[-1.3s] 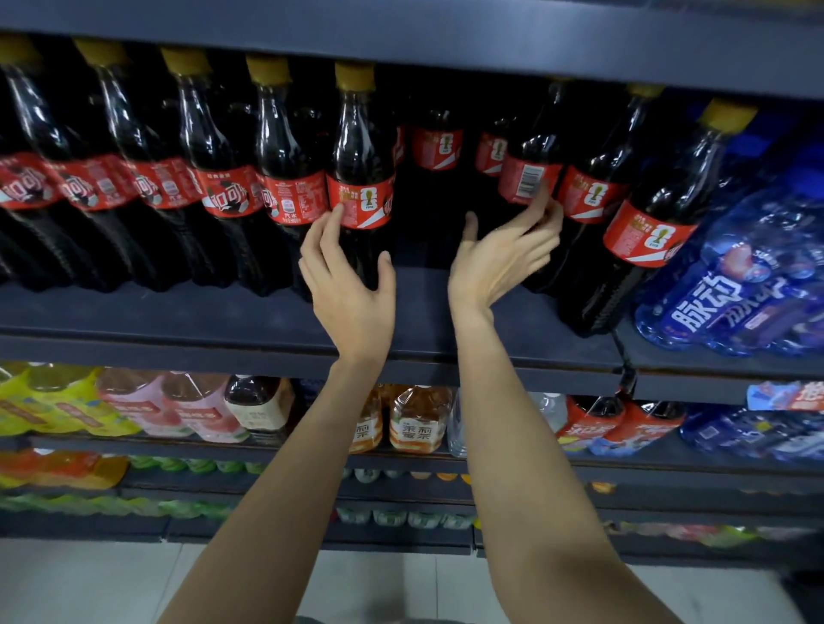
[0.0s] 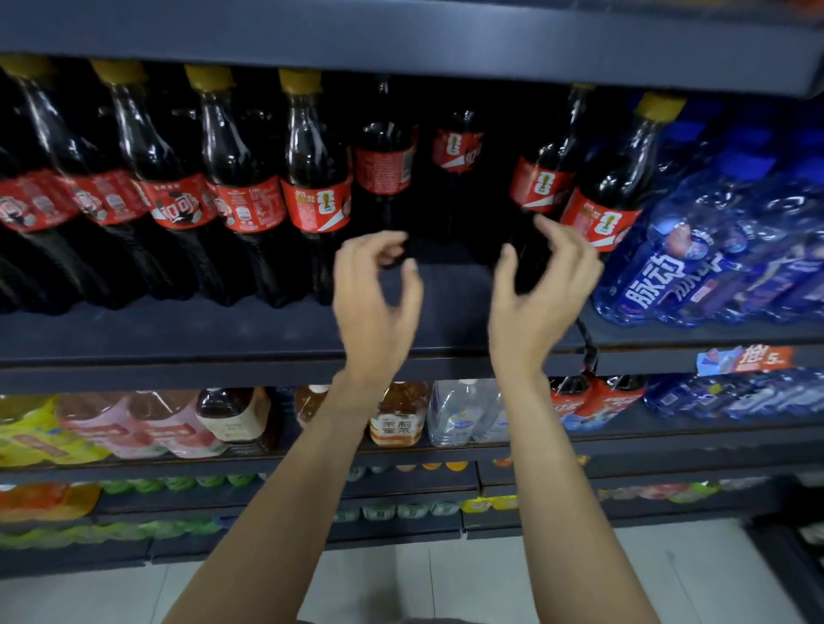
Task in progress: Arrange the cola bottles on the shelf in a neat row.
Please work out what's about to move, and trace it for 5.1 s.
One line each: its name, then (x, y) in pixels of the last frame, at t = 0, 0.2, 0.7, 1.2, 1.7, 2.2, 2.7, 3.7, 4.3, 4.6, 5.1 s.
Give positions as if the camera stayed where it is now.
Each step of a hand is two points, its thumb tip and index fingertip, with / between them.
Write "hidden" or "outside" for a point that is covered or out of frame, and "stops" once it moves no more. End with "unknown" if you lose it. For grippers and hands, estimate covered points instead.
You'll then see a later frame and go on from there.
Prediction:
cola bottle with yellow cap and red label: (541, 188) (541, 188) (485, 208) (407, 206) (385, 203) stops
cola bottle with yellow cap and red label: (600, 217) (600, 217) (586, 221) (492, 212) (449, 209) (451, 206) (440, 200) (439, 198) (438, 200) (434, 199) (447, 203)
cola bottle with yellow cap and red label: (456, 152) (456, 152) (456, 152) (456, 152) (456, 152) (456, 152) (456, 152) (454, 170) (473, 171) stops
left hand: (403, 258)/(392, 231) (527, 232)/(495, 172) (508, 240)/(449, 169) (438, 236)/(367, 183) (403, 234)/(354, 185) (460, 296)/(421, 240) (455, 268)/(415, 248) (457, 263)/(409, 233) (341, 229)/(273, 243) (334, 230)/(279, 242) (269, 250)/(199, 260)
right hand: (516, 243)/(549, 222) (560, 250)/(648, 232) (547, 257)/(623, 213) (464, 255)/(525, 202) (421, 251)/(474, 211) (433, 260)/(470, 225) (468, 212)/(487, 174) (449, 221)/(458, 193) (418, 279)/(467, 197) (413, 274)/(463, 200) (442, 261)/(480, 213)

